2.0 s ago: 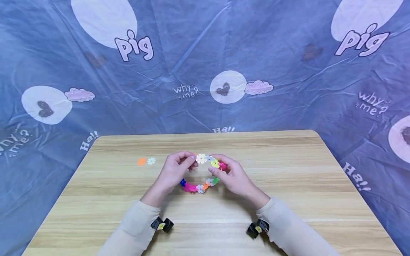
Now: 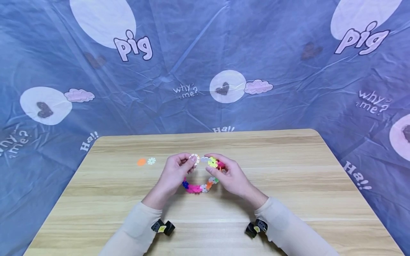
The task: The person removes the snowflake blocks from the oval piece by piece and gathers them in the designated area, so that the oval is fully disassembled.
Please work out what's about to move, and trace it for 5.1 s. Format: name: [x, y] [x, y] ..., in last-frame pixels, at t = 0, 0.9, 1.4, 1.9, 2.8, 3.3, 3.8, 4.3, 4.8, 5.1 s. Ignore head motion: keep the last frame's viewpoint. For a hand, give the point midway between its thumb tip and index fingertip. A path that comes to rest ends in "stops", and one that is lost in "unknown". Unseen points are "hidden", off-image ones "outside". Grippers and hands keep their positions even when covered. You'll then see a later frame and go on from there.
white snowflake block: [194, 159] [182, 155] [175, 153] [169, 153] [162, 158] stops
left hand: [199, 163] [184, 156] [175, 154] [169, 153] [162, 158] [162, 160] [160, 160] [158, 154] [165, 153] [175, 155]

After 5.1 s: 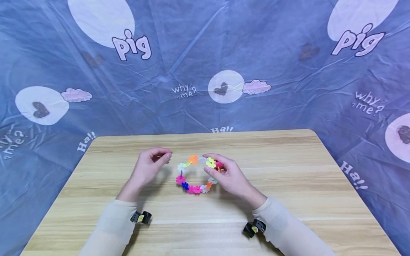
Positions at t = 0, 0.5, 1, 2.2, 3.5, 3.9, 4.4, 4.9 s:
white snowflake block: [202, 159] [202, 160] [201, 160] [199, 158] [196, 159] [192, 158] [183, 152] [177, 152]
left hand: [173, 155] [192, 159] [201, 162] [200, 159] [203, 161] [198, 160] [185, 153] [177, 151]

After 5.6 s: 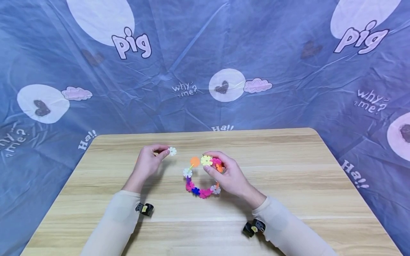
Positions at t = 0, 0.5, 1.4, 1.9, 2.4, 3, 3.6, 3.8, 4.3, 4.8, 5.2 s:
yellow snowflake block: [206, 161] [205, 161] [206, 161] [205, 161] [206, 161] [205, 161] [204, 161] [203, 162] [202, 163] [196, 161] [197, 161]
pink snowflake block: [216, 161] [215, 162] [215, 162] [215, 162] [215, 162] [215, 162] [214, 162] [213, 163] [212, 164] [206, 162] [205, 162]
left hand: [172, 150] [169, 154] [170, 157] [170, 157] [175, 156] [188, 159] [196, 163] [199, 164] [201, 166] [195, 164] [200, 162]

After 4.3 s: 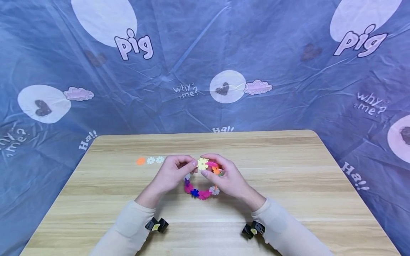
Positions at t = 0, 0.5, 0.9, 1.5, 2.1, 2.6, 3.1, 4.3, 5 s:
yellow snowflake block: [202, 164] [197, 162] [197, 162] [197, 164] [195, 165] [194, 164] [187, 163] [153, 167] [146, 169]
pink snowflake block: [212, 165] [206, 163] [206, 163] stops
left hand: [201, 167] [195, 165] [200, 163] [201, 166] [199, 169] [197, 165] [187, 162] [151, 170] [143, 172]

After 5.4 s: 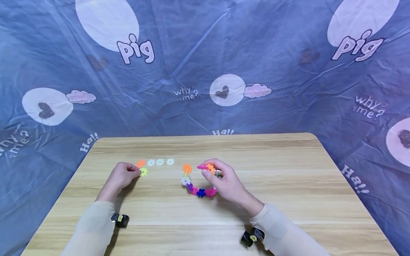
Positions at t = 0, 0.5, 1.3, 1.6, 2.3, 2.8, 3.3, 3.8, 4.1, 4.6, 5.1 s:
pink snowflake block: [202, 167] [202, 168] [203, 166] [204, 165] [204, 165] [202, 165] [200, 166] [197, 166] [195, 165] [196, 165] [193, 164]
left hand: [141, 174] [140, 175] [156, 167] [163, 165] [180, 166] [192, 167] [199, 168] [196, 168] [194, 167] [199, 168] [200, 168]

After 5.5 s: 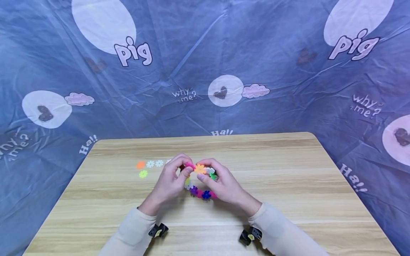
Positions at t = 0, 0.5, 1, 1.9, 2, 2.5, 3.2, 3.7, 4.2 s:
pink snowflake block: [190, 166] [182, 162] [174, 166] [161, 169] [160, 168] [155, 168] [154, 171] stops
left hand: [197, 170] [187, 164] [176, 166] [159, 169] [158, 169] [154, 170] [152, 174] [151, 175] [155, 169]

